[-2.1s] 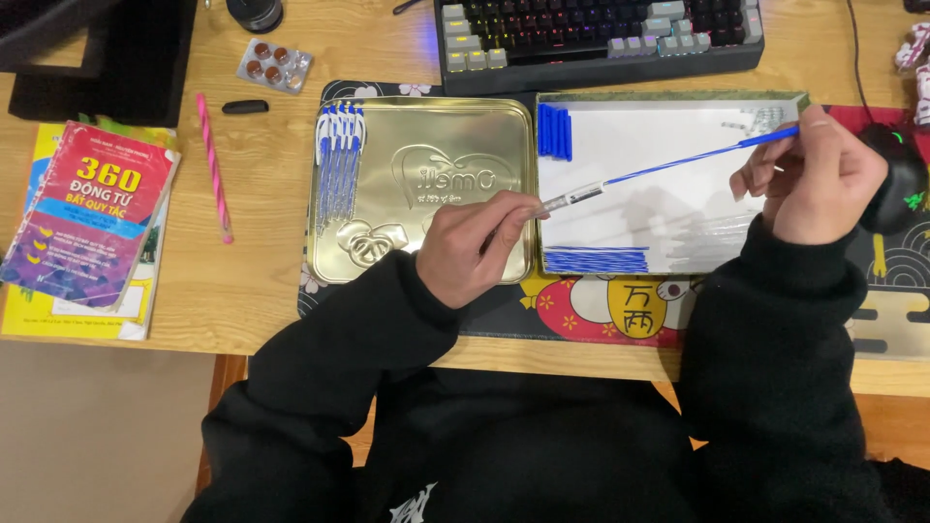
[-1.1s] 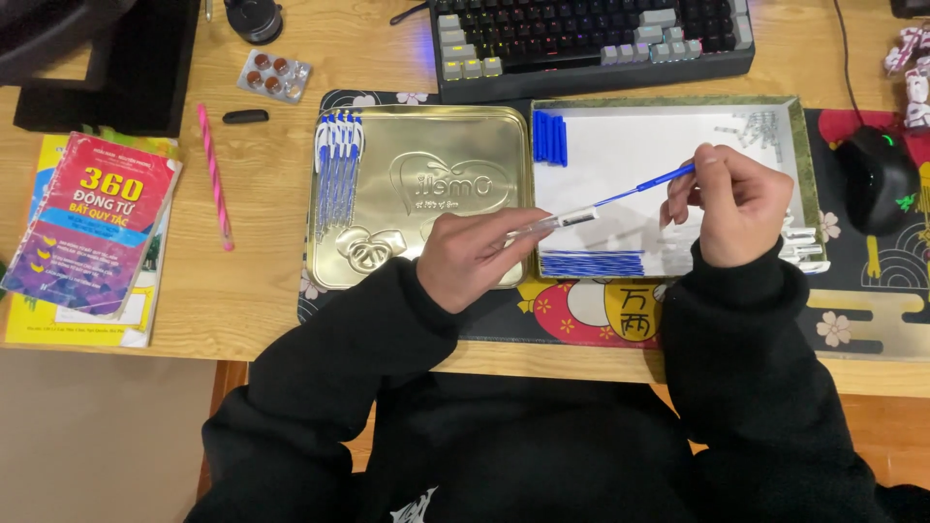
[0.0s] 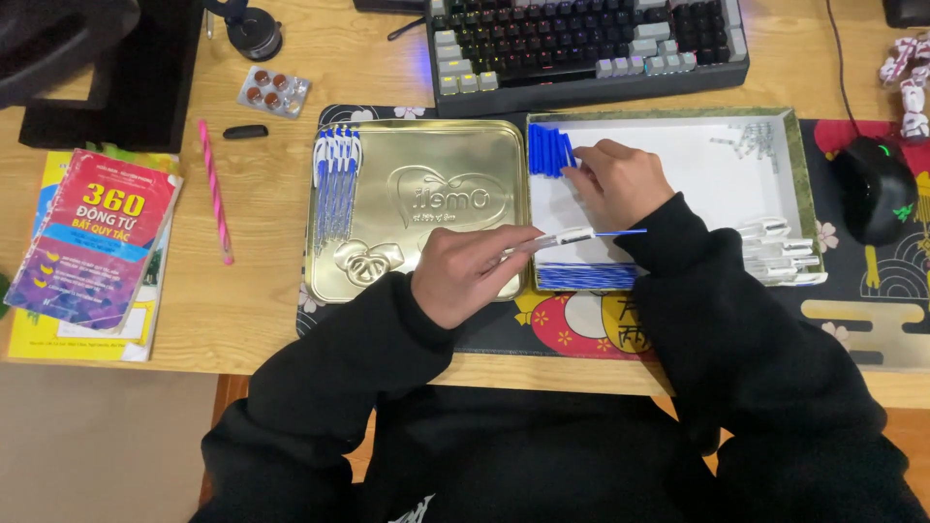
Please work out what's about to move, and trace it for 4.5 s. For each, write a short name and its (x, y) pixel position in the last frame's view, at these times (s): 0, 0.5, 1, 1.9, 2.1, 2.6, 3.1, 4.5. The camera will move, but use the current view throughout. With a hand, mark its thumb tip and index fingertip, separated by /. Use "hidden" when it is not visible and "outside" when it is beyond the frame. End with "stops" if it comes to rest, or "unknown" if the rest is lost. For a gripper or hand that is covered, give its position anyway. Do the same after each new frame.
clear pen barrel with white clip: (538, 243) (541, 243) (540, 246) (542, 255) (544, 255) stops
thin blue ink refill: (596, 235) (598, 237) (597, 238) (598, 247) stops
blue pen plunger tube: (568, 151) (584, 134) (581, 134) (588, 158) (596, 146) (567, 148) (571, 150) (563, 146)
left hand: (522, 244)/(539, 237) (522, 243)/(544, 239) (525, 248)/(542, 239) (530, 254)/(546, 246) (531, 258)/(548, 247) stops
right hand: (569, 169)/(576, 158) (560, 179)/(567, 160) (582, 162)/(583, 156) (591, 170)/(588, 161) (591, 172)/(587, 163) (576, 179)/(568, 160) (580, 175)/(579, 161) (546, 174)/(570, 163)

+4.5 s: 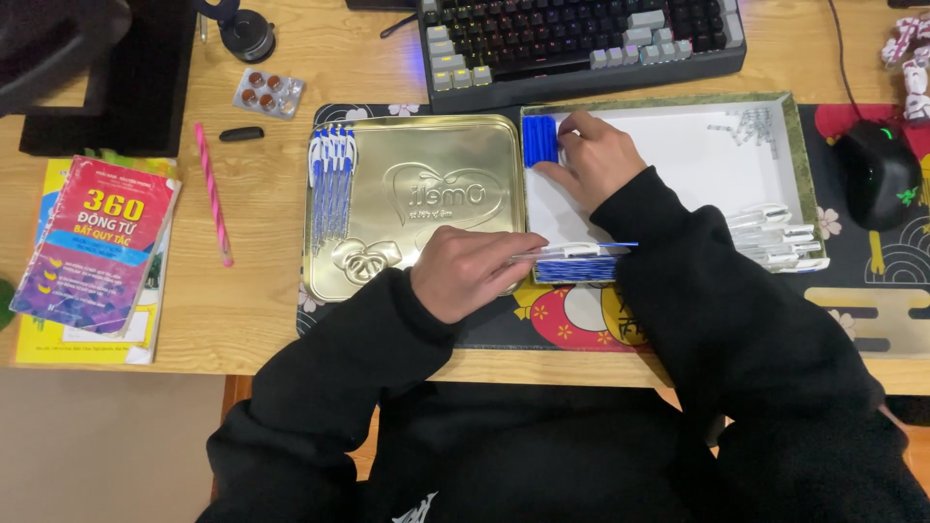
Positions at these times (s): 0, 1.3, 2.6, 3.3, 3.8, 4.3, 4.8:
clear pen barrel with white clip: (543, 253) (542, 253) (534, 241) (534, 237) (534, 241) (534, 239) (522, 233)
thin blue ink refill: (591, 245) (591, 245) (580, 223) (579, 264) hidden hidden hidden
left hand: (531, 256)/(543, 244) (530, 255)/(542, 246) (522, 246)/(534, 234) (525, 243)/(536, 232) (536, 250)/(538, 235) (534, 250)/(542, 231) (518, 221)/(534, 218)
right hand: (541, 167)/(566, 156) (564, 165)/(566, 154) (597, 221)/(584, 233) (584, 262)/(579, 254) (584, 257)/(576, 254) (583, 264)/(569, 247) (570, 250)/(553, 237)

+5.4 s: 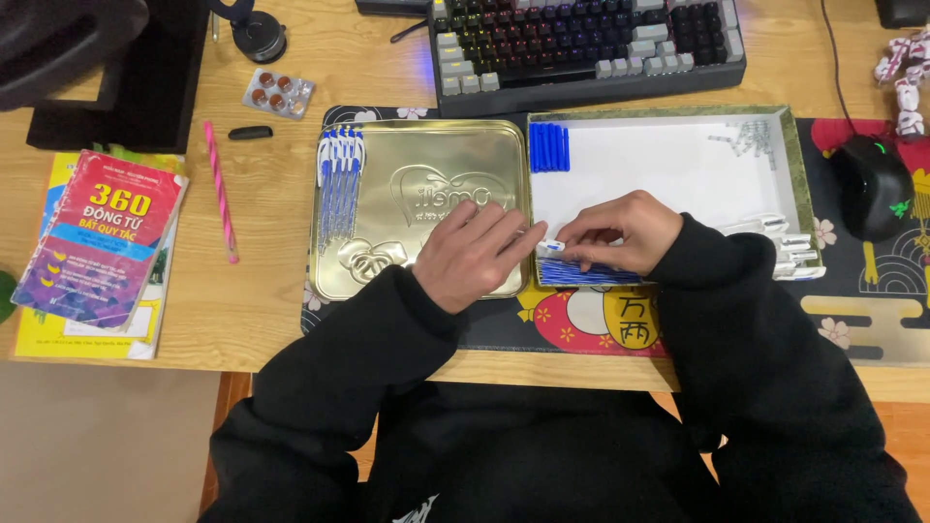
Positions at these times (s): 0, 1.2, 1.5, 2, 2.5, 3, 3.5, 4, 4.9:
clear pen barrel with white clip: (529, 240) (546, 242) (556, 260) (696, 232) (737, 229) (737, 229) hidden hidden hidden
left hand: (524, 223)/(535, 227) (542, 249)/(544, 232) (552, 267)/(557, 243) (535, 243)/(544, 221) (544, 240)/(541, 227) (537, 236)/(533, 231) (464, 190)/(455, 180) (356, 171)/(353, 168) (376, 165)/(375, 167)
right hand: (572, 252)/(560, 243) (644, 222)/(628, 189) (579, 269)/(568, 254) (737, 250)/(725, 227) (792, 273)/(773, 252) (792, 277)/(777, 247) (737, 221)/(721, 193) (662, 181)/(651, 170) (649, 189)/(637, 181)

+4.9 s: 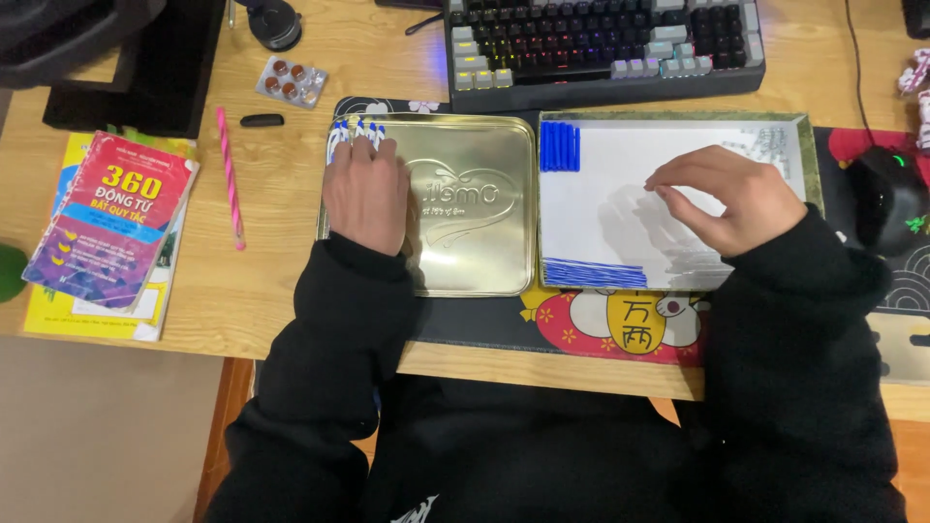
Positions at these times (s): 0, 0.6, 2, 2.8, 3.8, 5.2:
clear pen barrel with white clip: hidden hidden hidden (453, 191) (526, 199) (534, 229)
blue pen plunger tube: hidden hidden hidden (488, 172) (554, 176) (655, 156)
left hand: (389, 159)/(388, 161) (411, 162)/(401, 163) (381, 171)/(373, 157) (467, 191)/(468, 180) (525, 206)/(549, 170) (528, 245)/(558, 206)
right hand: (662, 194)/(651, 186) (637, 217)/(623, 205) (617, 233)/(610, 231) (577, 239)/(568, 236) (530, 271)/(526, 266) (689, 135)/(680, 189)

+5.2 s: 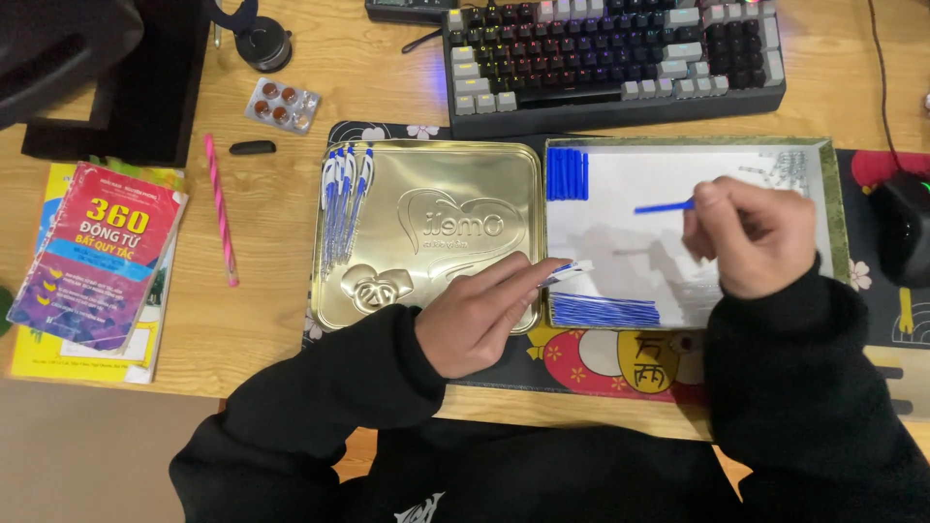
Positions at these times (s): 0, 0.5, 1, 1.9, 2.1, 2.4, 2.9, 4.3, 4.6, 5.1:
blue pen plunger tube: (664, 208) (616, 182) (597, 183) (584, 175) stops
left hand: (528, 299)/(560, 261) (534, 296)/(567, 261) (528, 300)/(568, 274) (529, 303)/(566, 282) (531, 305)/(566, 284) (532, 305)/(566, 284) (532, 307)/(568, 281) (535, 281)/(558, 279) (535, 278)/(558, 276) (544, 287)/(557, 283)
right hand: (701, 188)/(690, 242) (624, 161)/(644, 196) (603, 204)/(607, 186) (575, 234)/(585, 191) (578, 239)/(588, 194) (581, 242)/(591, 197) (679, 236)/(674, 203) (576, 289)/(569, 268) (576, 290)/(568, 279) (571, 294)/(568, 281)

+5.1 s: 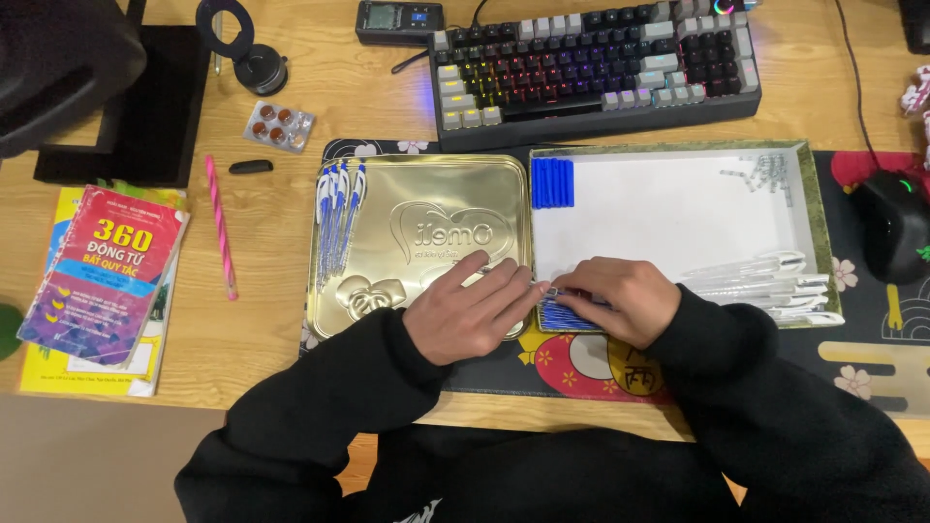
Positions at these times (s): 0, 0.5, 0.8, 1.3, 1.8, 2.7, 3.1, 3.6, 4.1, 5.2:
clear pen barrel with white clip: (535, 286) (520, 285) (519, 289) (510, 283) (507, 282) (508, 283) (513, 285) (528, 292) (529, 289) (521, 280)
thin blue ink refill: hidden (541, 281) (573, 272) (619, 235) (597, 279) (592, 306) hidden hidden hidden hidden
left hand: (529, 291)/(542, 286) (513, 285)/(566, 270) (515, 296)/(566, 272) (507, 289)/(550, 260) (504, 292)/(550, 261) (504, 293)/(551, 261) (508, 298)/(555, 267) (517, 288)/(549, 278) (528, 291)/(548, 283) (517, 276)/(544, 272)
right hand: (559, 298)/(557, 286) (602, 266)/(595, 262) (618, 259)/(608, 255) (678, 227)/(676, 221) (606, 288)/(602, 271) (583, 318)/(575, 305) (578, 292)/(570, 276) (566, 298)/(556, 284) (557, 303)/(550, 295) (610, 259)/(605, 253)

